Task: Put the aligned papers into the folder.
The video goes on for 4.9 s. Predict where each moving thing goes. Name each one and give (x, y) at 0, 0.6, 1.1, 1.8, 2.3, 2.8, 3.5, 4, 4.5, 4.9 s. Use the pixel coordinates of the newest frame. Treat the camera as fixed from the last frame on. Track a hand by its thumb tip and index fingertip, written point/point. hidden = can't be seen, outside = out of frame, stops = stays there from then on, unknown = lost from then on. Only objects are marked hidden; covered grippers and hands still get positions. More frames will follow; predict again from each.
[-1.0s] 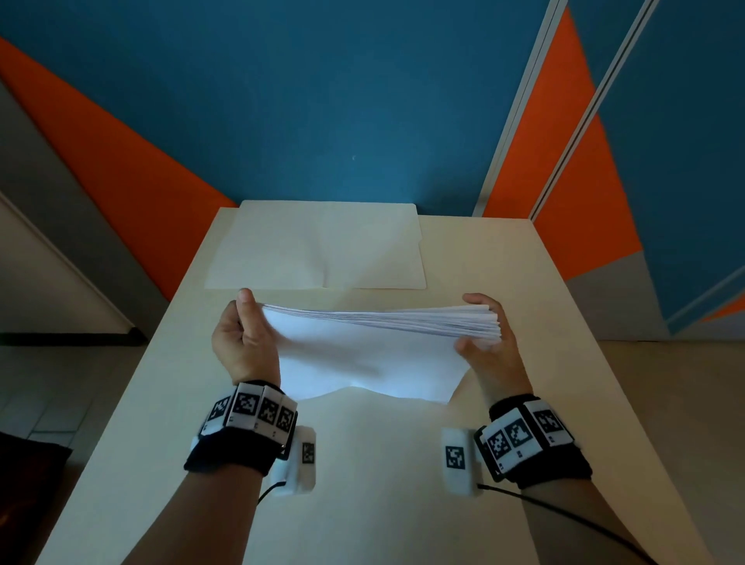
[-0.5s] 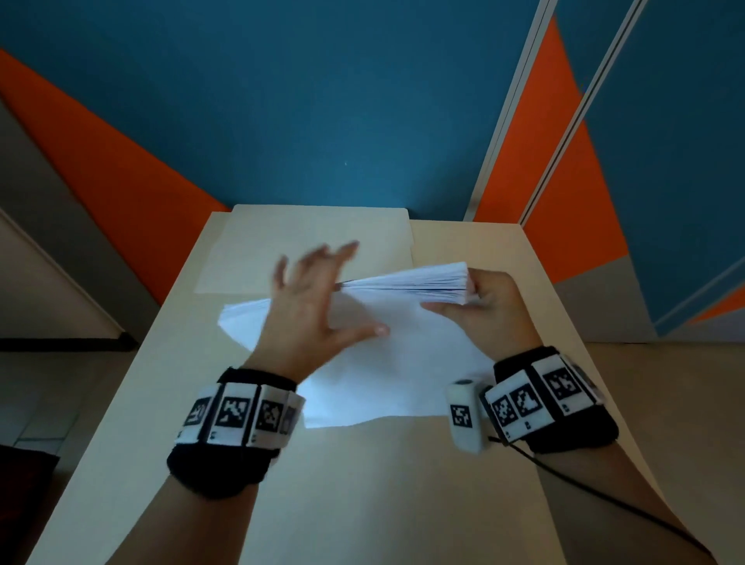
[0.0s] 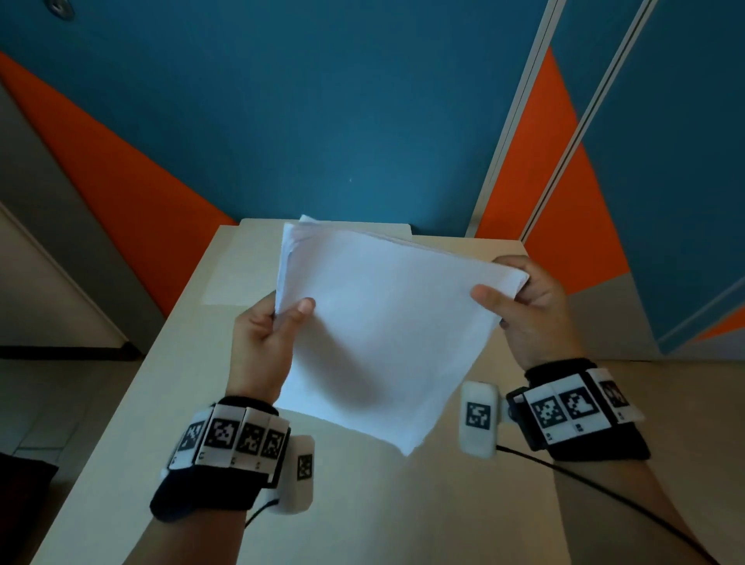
stack of white papers: (384, 326) (380, 357) (379, 370) (397, 341) (394, 341) (372, 337) (358, 284) (365, 287) (415, 338) (432, 392)
cream file folder: (256, 263) (256, 263) (256, 263) (256, 263) (256, 263) (256, 263) (288, 263) (306, 264) (326, 339) (342, 411)
left hand: (306, 303)/(315, 313) (300, 284)/(303, 278) (335, 327)/(326, 302) (356, 331)/(355, 316) (368, 374)/(354, 362) (351, 358)/(340, 360) (233, 293)/(191, 297) (234, 298)/(214, 301) (199, 402)/(203, 403) (193, 509)/(198, 507)
right hand: (477, 298)/(481, 275) (462, 301)/(464, 308) (434, 316)/(458, 299) (430, 350)/(441, 344) (430, 377)/(436, 376) (422, 360)/(417, 352) (401, 307)/(400, 303) (407, 315)/(404, 305) (469, 375)/(461, 358) (493, 427)/(485, 417)

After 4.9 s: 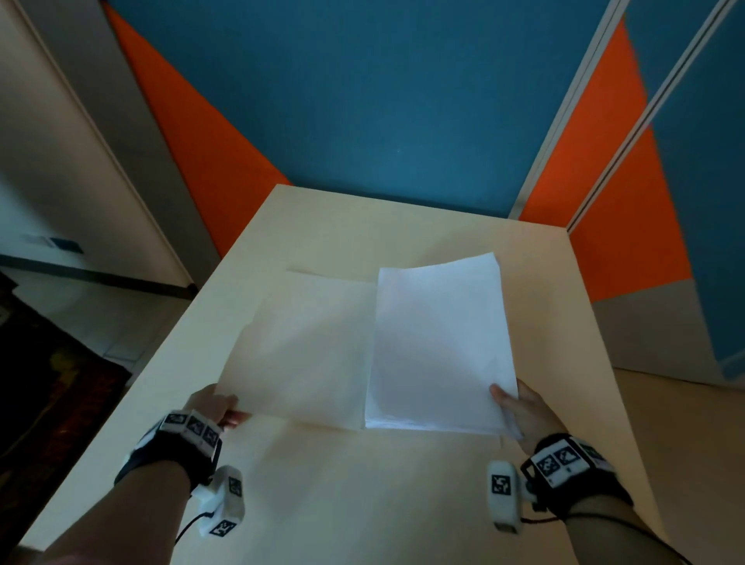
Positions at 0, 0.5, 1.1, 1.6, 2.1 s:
cream file folder: (359, 352) (362, 351) (364, 349) (364, 342) (430, 354)
left hand: (229, 403)/(232, 405) (229, 398)/(236, 394) (233, 391)/(233, 392) (315, 306)/(346, 308) (389, 387)/(399, 356)
right hand: (490, 384)/(486, 376) (480, 388)/(483, 384) (478, 390)/(490, 381) (496, 390)/(487, 366) (495, 371)/(482, 393)

